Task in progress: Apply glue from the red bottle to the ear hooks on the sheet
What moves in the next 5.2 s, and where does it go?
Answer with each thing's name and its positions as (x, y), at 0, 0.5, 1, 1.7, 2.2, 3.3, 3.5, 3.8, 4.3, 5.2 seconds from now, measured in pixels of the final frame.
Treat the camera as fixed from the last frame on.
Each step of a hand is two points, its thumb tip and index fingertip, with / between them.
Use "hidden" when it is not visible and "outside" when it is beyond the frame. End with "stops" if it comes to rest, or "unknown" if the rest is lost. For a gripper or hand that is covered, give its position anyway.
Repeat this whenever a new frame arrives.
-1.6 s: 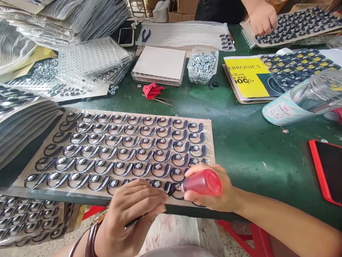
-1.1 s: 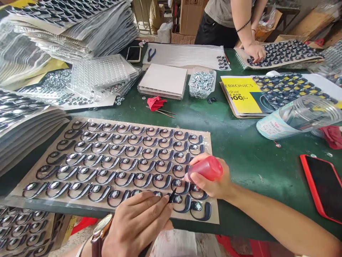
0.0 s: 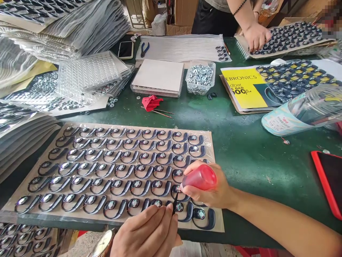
red glue bottle: (200, 178) (201, 171) (206, 172) (207, 163) (198, 156) (201, 152) (202, 152) (202, 153) (204, 147) (198, 138)
black tweezers: (175, 203) (175, 202) (173, 201) (168, 195) (173, 181) (174, 178) (174, 178) (173, 176) (168, 170) (175, 161)
left hand: (176, 231)/(176, 217) (174, 231)/(176, 218) (172, 229)/(176, 216) (159, 206)/(169, 202) (174, 203)/(177, 194) (172, 200)/(175, 191) (169, 202)/(175, 192) (170, 196)/(176, 189) (161, 175)/(172, 173) (173, 175)/(177, 171)
right hand: (182, 189)/(189, 185) (184, 180)/(190, 179) (188, 176)/(192, 178) (192, 177)/(195, 171) (183, 165)/(188, 162) (185, 157)/(188, 156) (186, 157)/(189, 156) (186, 158)/(192, 160) (187, 156)/(191, 154) (183, 144)/(187, 145)

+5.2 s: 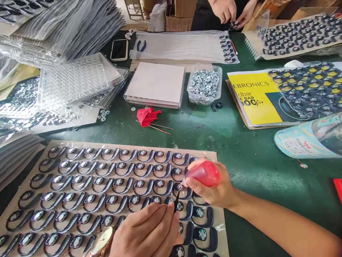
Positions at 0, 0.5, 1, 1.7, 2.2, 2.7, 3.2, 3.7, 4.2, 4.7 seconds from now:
red glue bottle: (204, 174) (207, 172) (208, 171) (209, 173) (211, 182) (200, 153) (197, 156) (200, 153) (201, 152) (199, 157)
black tweezers: (176, 202) (177, 201) (177, 200) (176, 199) (171, 194) (173, 182) (174, 183) (174, 182) (174, 179) (172, 176)
left hand: (174, 231)/(179, 218) (175, 235)/(177, 218) (175, 230)/(177, 216) (170, 225)/(177, 216) (161, 199)/(175, 198) (171, 206)/(175, 194) (174, 208)/(177, 196) (173, 204)/(176, 196) (170, 207)/(175, 195) (163, 192)/(175, 186)
right hand: (187, 182)/(191, 182) (189, 176)/(193, 178) (191, 176)/(195, 177) (192, 178)/(196, 180) (192, 192)/(195, 179) (184, 160)/(187, 156) (181, 162)/(185, 158) (184, 157)/(187, 156) (186, 155)/(189, 160) (183, 163)/(187, 164)

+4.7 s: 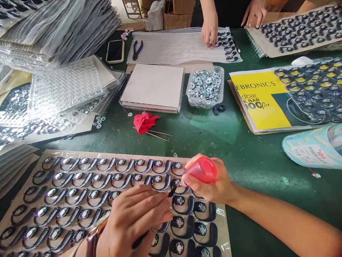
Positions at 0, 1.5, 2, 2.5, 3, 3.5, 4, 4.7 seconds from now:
red glue bottle: (201, 171) (201, 146) (207, 146) (215, 146) (224, 145) (226, 158) (224, 158) (228, 154)
black tweezers: (170, 193) (174, 176) (174, 176) (172, 172) (185, 184) (199, 184) stops
left hand: (161, 213)/(174, 206) (171, 204)/(177, 191) (167, 201)/(177, 191) (162, 188)/(174, 183) (179, 203)/(188, 195) (201, 208)/(203, 197) (205, 207)/(204, 197) (204, 208)/(203, 198)
right hand: (183, 178)/(188, 178) (185, 149)/(189, 153) unknown

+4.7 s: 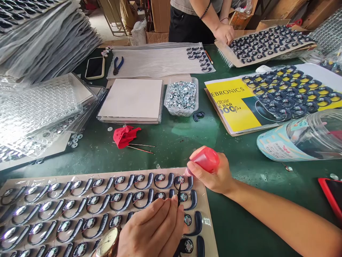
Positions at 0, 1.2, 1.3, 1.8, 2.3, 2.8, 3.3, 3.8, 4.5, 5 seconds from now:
red glue bottle: (204, 161) (207, 168) (210, 162) (208, 183) (208, 183) (207, 179) (211, 179) (217, 186) (215, 212) (219, 207)
black tweezers: (178, 196) (171, 190) (170, 193) (181, 217) (183, 217) (182, 217) (182, 216) (175, 214) (189, 247) (189, 245)
left hand: (182, 224)/(183, 212) (164, 197)/(175, 196) (164, 205)/(176, 202) (184, 255)/(185, 237) outside/(186, 235) (189, 256)/(185, 236) (180, 256)/(184, 238) (167, 235)/(179, 230) outside outside
right hand: (188, 165)/(192, 166) (190, 174)/(196, 172) (195, 171)/(197, 170) (192, 192)/(195, 189) (191, 190)/(195, 187) (190, 184)/(193, 182) (194, 184)/(199, 189) (197, 197)/(203, 195) (195, 226)/(201, 218) (199, 216)/(204, 212)

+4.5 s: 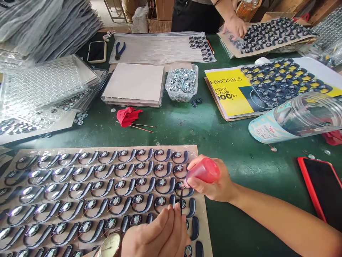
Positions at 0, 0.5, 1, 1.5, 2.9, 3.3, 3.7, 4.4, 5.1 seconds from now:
red glue bottle: (204, 172) (207, 168) (205, 166) (208, 167) (207, 195) (212, 191) (210, 189) (212, 205) (214, 220)
black tweezers: (181, 202) (181, 201) (180, 201) (180, 198) (182, 226) (181, 225) (181, 224) (175, 222) (184, 256)
left hand: (189, 236)/(183, 216) (187, 234)/(182, 215) (187, 230)/(182, 216) (180, 227)/(182, 216) outside/(184, 242) outside/(184, 243) outside/(184, 244) (164, 241)/(177, 237) outside
right hand: (187, 182)/(192, 177) (190, 174)/(194, 173) (189, 172)/(192, 173) (191, 173)/(196, 176) (188, 206)/(194, 202) (192, 201)/(196, 195) (191, 196)/(196, 195) (193, 217)/(197, 207) (193, 235)/(198, 226)

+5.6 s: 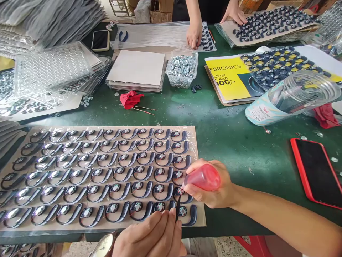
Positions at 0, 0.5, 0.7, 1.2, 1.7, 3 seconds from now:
red glue bottle: (203, 178) (206, 174) (207, 174) (210, 176) (206, 184) (211, 206)
black tweezers: (177, 208) (177, 207) (177, 207) (177, 205) (173, 201) (180, 232)
left hand: (180, 241)/(178, 223) (176, 235)/(177, 222) (176, 235)/(177, 222) (176, 233)/(177, 220) (165, 217)/(175, 213) outside/(177, 249)
right hand: (185, 187)/(191, 185) (188, 181)/(196, 185) (189, 181)/(195, 182) (191, 182)/(196, 184) (188, 194)/(193, 187) (192, 216)/(196, 206)

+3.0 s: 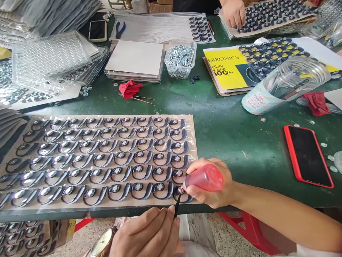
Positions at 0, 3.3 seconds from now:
black tweezers: (177, 206) outside
left hand: (175, 239)/(174, 220) outside

